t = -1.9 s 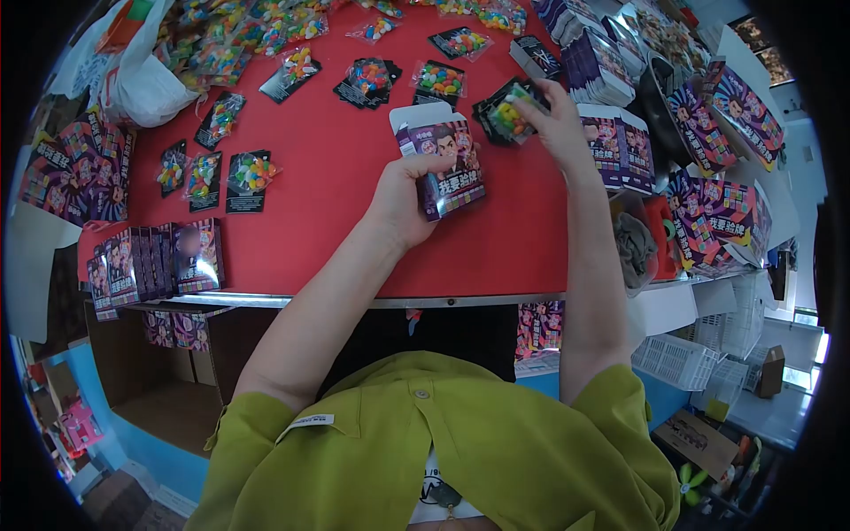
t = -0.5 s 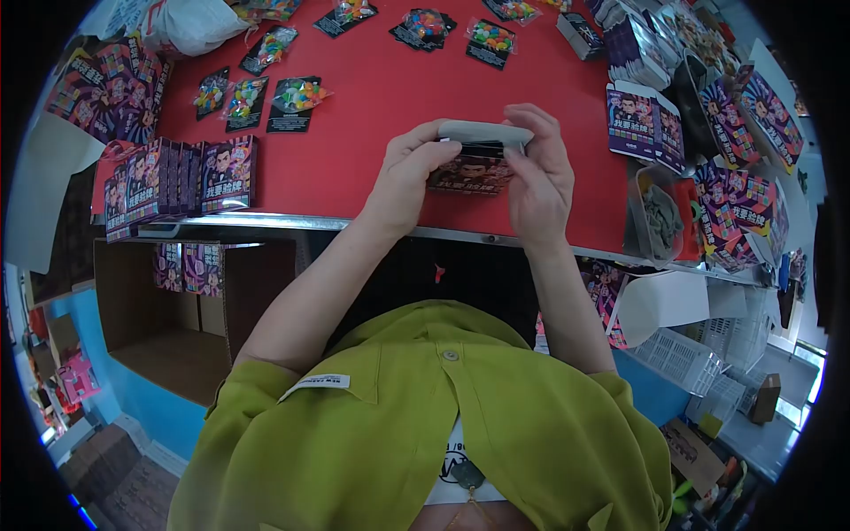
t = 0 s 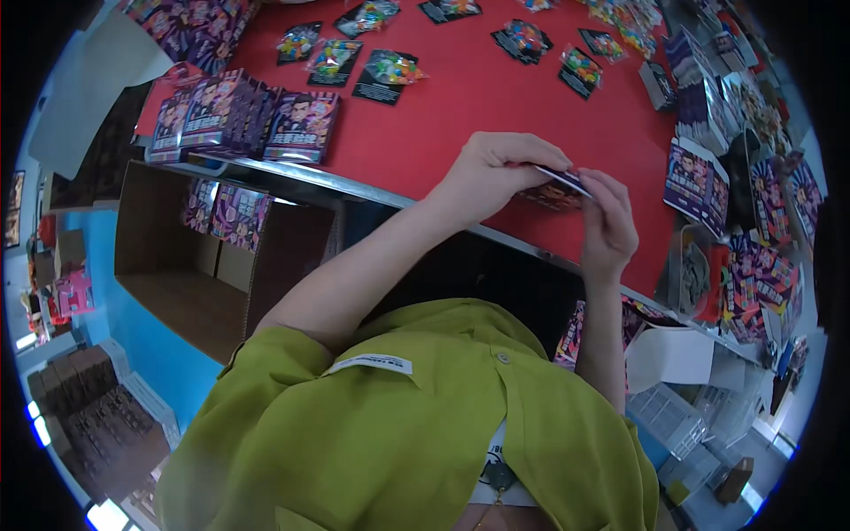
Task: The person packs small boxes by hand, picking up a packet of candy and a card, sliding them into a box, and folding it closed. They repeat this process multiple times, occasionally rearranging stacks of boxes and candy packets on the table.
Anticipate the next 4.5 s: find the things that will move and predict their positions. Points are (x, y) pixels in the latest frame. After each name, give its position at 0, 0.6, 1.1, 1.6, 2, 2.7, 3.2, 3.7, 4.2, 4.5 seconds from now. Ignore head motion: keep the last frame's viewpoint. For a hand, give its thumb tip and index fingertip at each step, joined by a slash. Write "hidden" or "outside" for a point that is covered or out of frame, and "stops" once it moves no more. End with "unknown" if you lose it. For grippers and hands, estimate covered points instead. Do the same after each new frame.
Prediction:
purple printed candy box: (558, 189) (558, 193) (555, 195) (566, 183) (376, 94) (287, 125) stops
purple printed candy box: (688, 179) (688, 179) (688, 179) (688, 179) (692, 173) (557, 179) (536, 216) (531, 238) (569, 196) (561, 200)
left hand: (542, 178)/(563, 163) (556, 191)/(558, 182) (556, 187)/(558, 183) (573, 206)/(577, 158) (391, 111)/(363, 58) (553, 176)/(568, 148) (567, 211)/(579, 201) (536, 185)/(545, 205) (555, 165)/(570, 151) (548, 170)/(565, 156)
right hand: (584, 201)/(585, 181) (579, 204)/(582, 189) (577, 210)/(582, 196) (608, 203)/(625, 169) (692, 175)/(721, 176) (596, 173)/(601, 146) (578, 206)/(587, 171) (545, 277)/(562, 235) (607, 206)/(606, 164) (609, 203)/(597, 170)

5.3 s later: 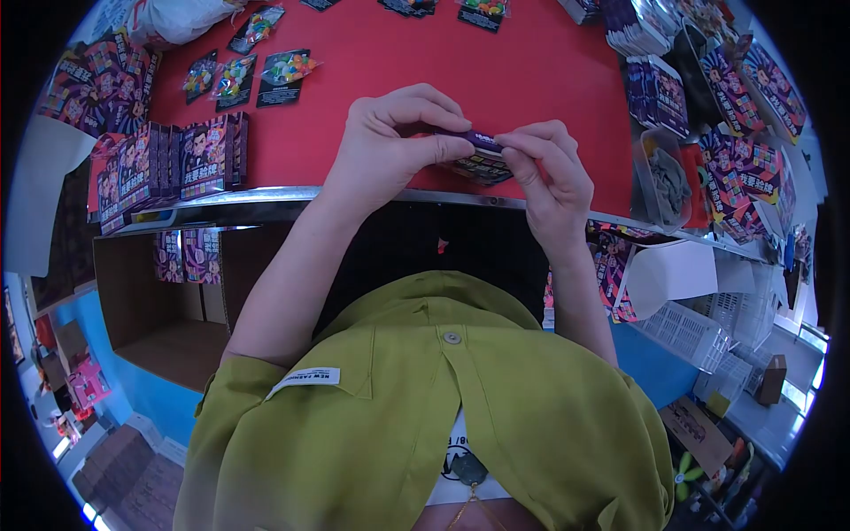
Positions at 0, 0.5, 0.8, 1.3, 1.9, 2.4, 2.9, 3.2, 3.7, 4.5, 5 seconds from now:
purple printed candy box: (478, 155) (456, 168) (323, 135) (219, 142) (283, 152) (321, 124) (348, 122) (345, 129) (352, 131) (359, 136) (381, 115)
candy packet with black card: (284, 76) (284, 76) (284, 76) (286, 75) (298, 44) (332, 73) (359, 99) (373, 112) (376, 114) hidden hidden
left hand: (466, 147)/(469, 126) (448, 183)/(452, 141) (298, 106)/(370, 111) (245, 131)/(258, 109) (301, 152)/(340, 107) (338, 171)/(381, 89) (368, 140)/(370, 81) (328, 108)/(354, 86) (328, 115)/(352, 92) (358, 130)/(359, 116) (377, 135)/(375, 109)
right hand: (506, 156)/(500, 141) (495, 177)/(490, 155) (403, 142)/(390, 127) (297, 72)/(297, 40) (307, 37)/(302, 19) (349, 86)/(342, 58) (385, 124)/(373, 111) (404, 117)/(377, 72) (428, 107)/(408, 66) (413, 126)/(404, 108) (407, 129)/(404, 107)

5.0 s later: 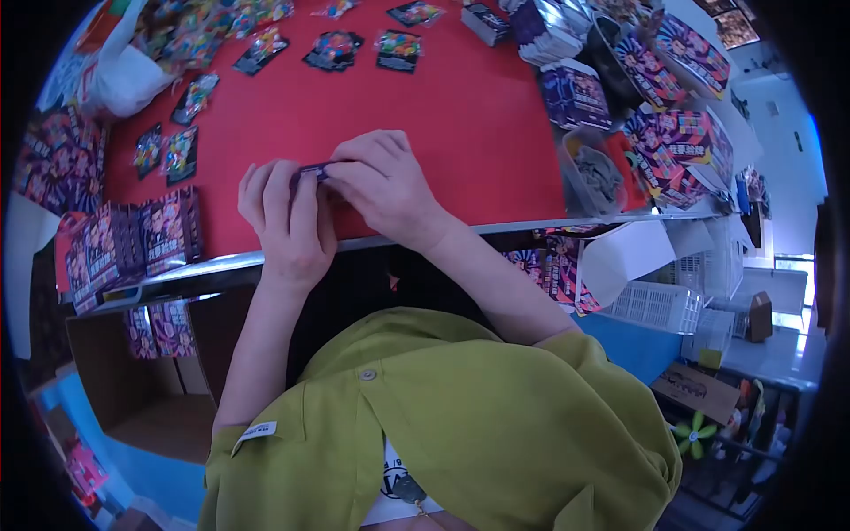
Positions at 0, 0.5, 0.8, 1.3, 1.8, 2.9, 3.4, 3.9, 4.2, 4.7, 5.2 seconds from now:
purple printed candy box: (316, 179) (251, 174) (166, 211) (160, 235) stops
purple printed candy box: (576, 96) (566, 87) (566, 87) (570, 92) (348, 176) (365, 175) (359, 156) (355, 166) (353, 170) (370, 114) (363, 84)
left hand: (316, 195)/(310, 173) (283, 163)/(262, 143) (177, 205)/(156, 185) (295, 167)/(266, 126) (363, 180)/(385, 155) (323, 188)/(322, 132) (328, 147)/(348, 121) (341, 166)/(344, 146) (339, 161)/(339, 146) (309, 139)/(326, 154) (366, 69)/(377, 73)
right hand: (341, 185)/(335, 167) (562, 87)/(581, 82) (577, 89)/(580, 94) (593, 86)/(596, 95) (387, 176)/(376, 140) (402, 151)/(402, 118) (397, 128)/(378, 101) (381, 165)/(373, 141) (381, 164)/(370, 146) (409, 133)/(409, 109) (401, 44)/(414, 27)

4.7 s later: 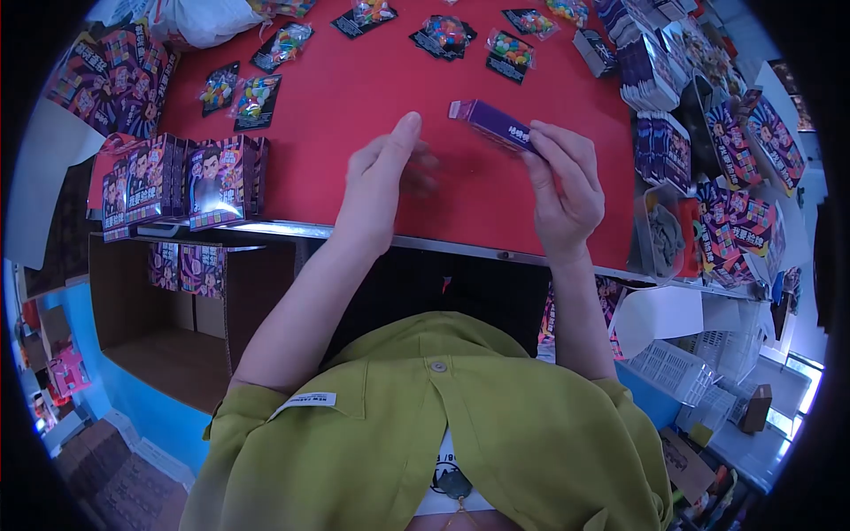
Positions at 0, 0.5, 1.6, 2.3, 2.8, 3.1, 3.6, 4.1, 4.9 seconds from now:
purple printed candy box: (497, 127) (478, 89) (490, 143) (483, 175) (491, 187) (486, 196) (493, 190) (502, 171) (217, 181)
candy packet with black card: (510, 54) (506, 55) (511, 81) (488, 163) hidden hidden hidden hidden hidden
left hand: (417, 129)/(423, 146) (484, 69)/(490, 75) (502, 162)/(506, 135) (446, 154)/(476, 143) (476, 174)/(493, 156) (479, 203)/(481, 185) (473, 198)/(476, 180) (505, 197)/(492, 137) (254, 195)/(195, 153)
right hand: (523, 155)/(533, 134) (513, 49)/(528, 36) (526, 81)/(528, 62) (498, 177)/(499, 142) (529, 184)/(529, 151) (508, 200)/(505, 182) (512, 208)/(511, 186) (586, 154)/(607, 118) (668, 135)/(670, 140)

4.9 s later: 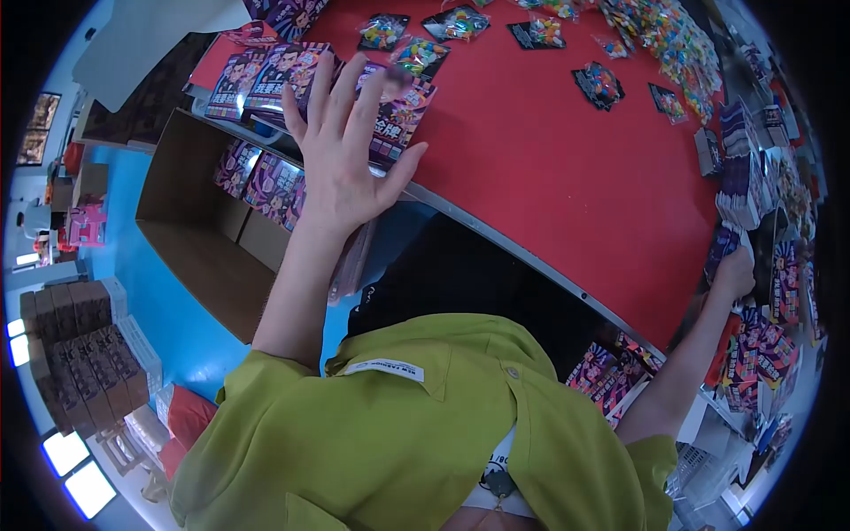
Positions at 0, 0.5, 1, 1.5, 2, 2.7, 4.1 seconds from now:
purple printed candy box: (390, 110) (372, 96) (362, 91) stops
purple printed candy box: (729, 252) (744, 258) (619, 178) (568, 243) (595, 259) (637, 230) (573, 243)
left hand: (415, 142)/(386, 73) (402, 126)/(356, 95) (565, 248)/(541, 138) (579, 246)/(595, 227) (582, 216)/(580, 227) (627, 194)/(640, 186) (587, 200)/(590, 203)
right hand: (739, 251)/(739, 256) (762, 266)/(759, 277) (629, 232)/(639, 227) (584, 239)/(596, 202) (635, 336)/(619, 278) (672, 251)/(685, 203) (602, 227)/(605, 221)

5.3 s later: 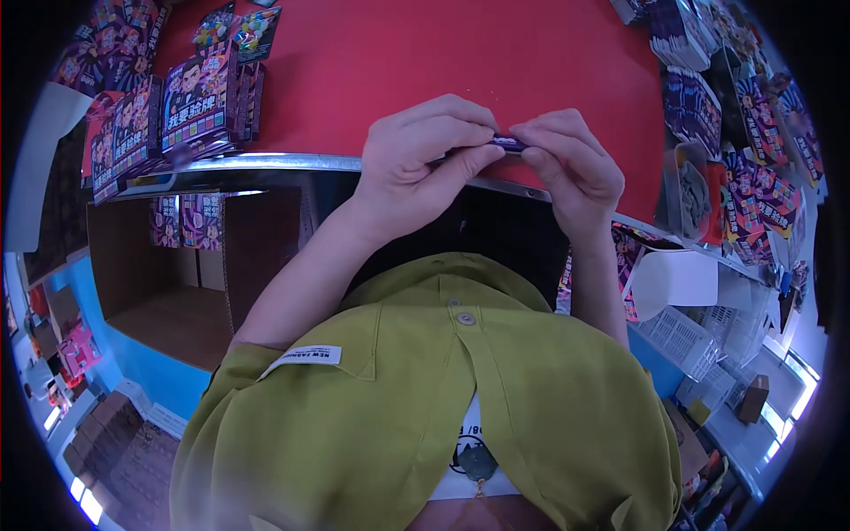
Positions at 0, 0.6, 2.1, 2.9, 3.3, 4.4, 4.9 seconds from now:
purple printed candy box: (498, 146) (476, 135) (452, 44) (475, 58) (492, 56) (482, 66) (471, 56)
candy packet with black card: outside outside outside (460, 54) (486, 51) hidden hidden
left hand: (491, 158)/(495, 142) (460, 164)/(471, 120) (452, 38)/(479, 42) (466, 72)/(472, 9) (439, 48)/(482, 36) (457, 65)/(462, 44) (465, 77)/(480, 40)
right hand: (519, 161)/(521, 138) (515, 148)/(507, 119) outside (486, 76)/(483, 53) (555, 68)/(539, 28) (515, 74)/(512, 57) (502, 87)/(507, 59)

